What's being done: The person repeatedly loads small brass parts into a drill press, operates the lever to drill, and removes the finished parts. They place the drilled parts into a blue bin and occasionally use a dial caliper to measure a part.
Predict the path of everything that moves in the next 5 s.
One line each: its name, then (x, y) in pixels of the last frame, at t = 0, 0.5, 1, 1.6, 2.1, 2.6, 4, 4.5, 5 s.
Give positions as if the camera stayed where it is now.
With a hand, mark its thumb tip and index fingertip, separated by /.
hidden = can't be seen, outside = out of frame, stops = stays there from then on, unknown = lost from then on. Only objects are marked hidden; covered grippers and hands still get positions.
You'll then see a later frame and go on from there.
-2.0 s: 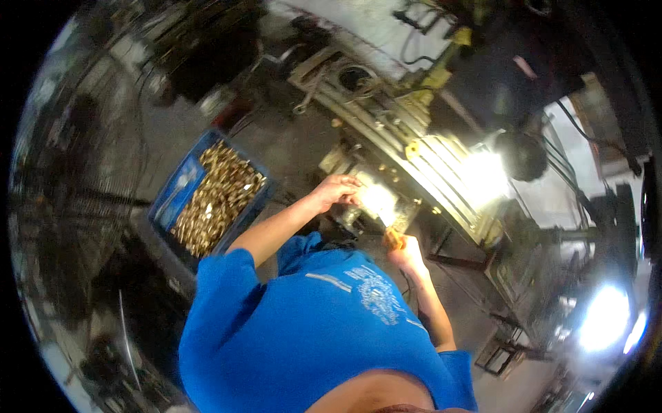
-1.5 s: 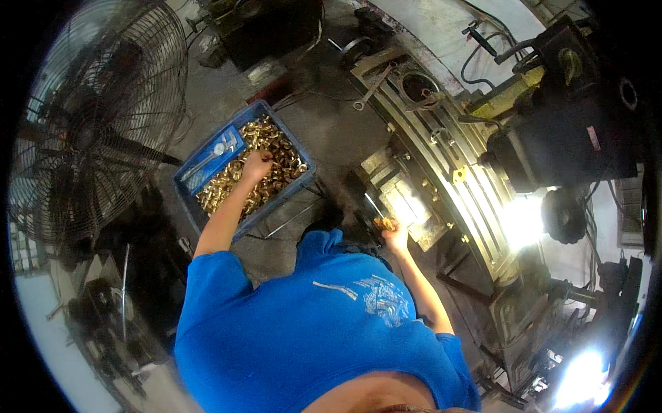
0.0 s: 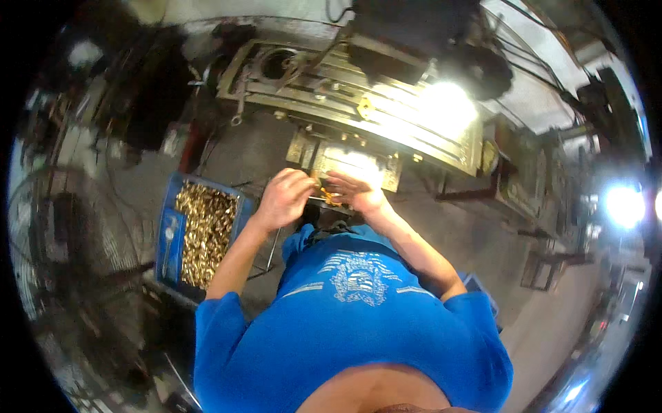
long black drill feed lever: (567, 99) (567, 99) (567, 99) (567, 99) (567, 99) (500, 186) (455, 167) stops
small brass part: (316, 183) (356, 180) (361, 106) (363, 102) (360, 108) (363, 110) (355, 106) stops
left hand: (309, 190)/(311, 182) (358, 186)/(359, 176) (361, 115)/(358, 114) (368, 107)/(360, 106) (372, 108)/(353, 115) (372, 111)/(356, 117) (368, 107)/(346, 113) stops
right hand: (352, 207)/(334, 177) (364, 202)/(356, 173) (400, 229)/(398, 209) (428, 246)/(427, 226) unknown

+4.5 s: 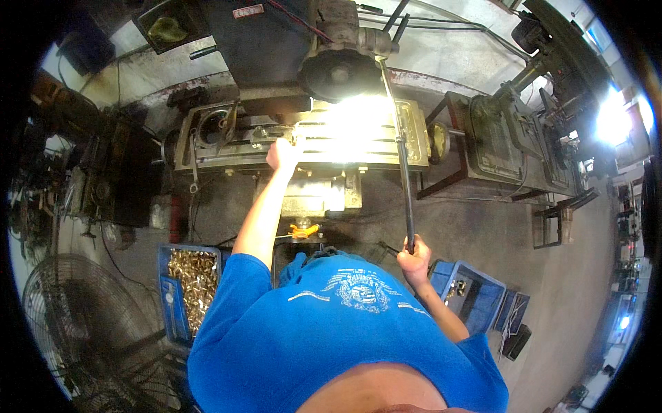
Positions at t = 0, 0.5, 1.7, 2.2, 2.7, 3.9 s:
right hand: (401, 252)/(405, 248) (401, 247)/(405, 244) (402, 243)/(405, 240) stops

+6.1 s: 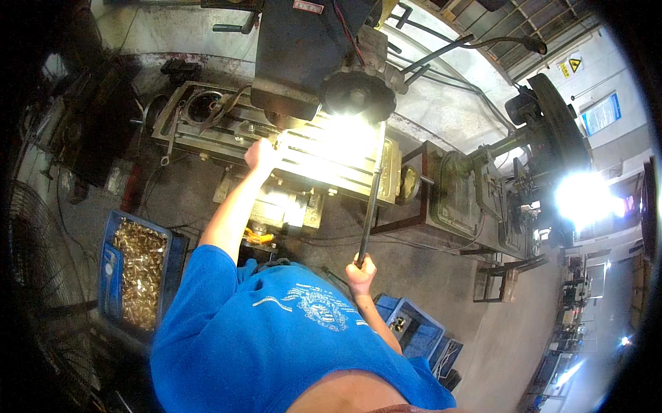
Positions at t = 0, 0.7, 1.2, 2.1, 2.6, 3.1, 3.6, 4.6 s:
yellow air blow gun: (259, 237) (259, 237) (259, 237) (259, 237) (255, 236) (253, 234) (283, 235) (304, 188)
long black drill feed lever: (373, 190) (372, 189) (402, 203) (476, 109) stops
small brass part: (275, 142) (275, 142) (275, 142) (310, 207) (332, 246) (375, 328) hidden hidden
left hand: (287, 143)/(267, 154) (286, 144)/(267, 155) (287, 144)/(267, 152) (306, 172)/(302, 169) (332, 252)/(332, 246) (234, 230)/(236, 225) (265, 232)/(265, 225) (263, 226)/(268, 217)
right hand: (351, 263)/(356, 263) (350, 260)/(354, 260) (405, 306)/(394, 294) (372, 306)/(364, 291) (335, 258)/(331, 248) (373, 328)/(374, 332) (368, 294)/(377, 278) (309, 206)/(315, 204)

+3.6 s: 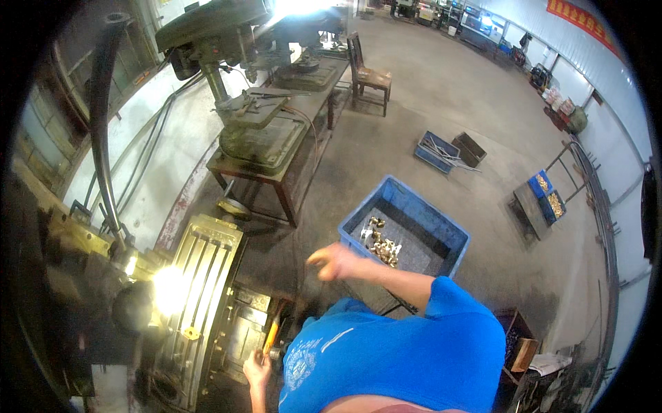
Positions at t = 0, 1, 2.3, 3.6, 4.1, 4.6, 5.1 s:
yellow air blow gun: (270, 339) (218, 332) (267, 343) (273, 358) stops
small brass part: hidden hidden hidden outside (237, 361) (246, 345) (191, 335)
left hand: (267, 354)/(260, 352) (259, 358)/(252, 351) (244, 372)/(242, 367) outside (239, 359)/(234, 357) (247, 345)/(238, 340) (197, 331)/(199, 336)
right hand: (323, 277)/(310, 263) (236, 324)/(235, 317) (279, 333)/(280, 331) (298, 311)/(292, 314) (251, 354)/(230, 357) (264, 339)/(242, 342) (292, 307)/(277, 308)

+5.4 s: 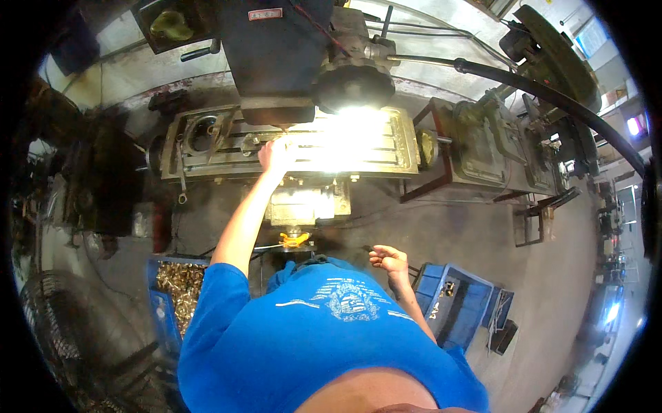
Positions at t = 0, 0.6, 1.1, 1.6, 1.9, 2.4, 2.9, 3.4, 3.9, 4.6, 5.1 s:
long black drill feed lever: (476, 69) (476, 69) (471, 152) (426, 174) (418, 173) (411, 173) (399, 171) stops
left hand: (294, 146)/(293, 145) (290, 151)/(279, 157) (292, 150)/(279, 161) (297, 148)/(287, 160) (295, 147)/(285, 158) stops
right hand: (383, 261)/(376, 247) (501, 238)/(506, 201) (515, 321)/(536, 260) (420, 275)/(422, 265) (414, 270)/(416, 261) (407, 264)/(409, 257) (400, 260)/(401, 255) (399, 255)/(402, 251) (398, 253)/(401, 250) stops

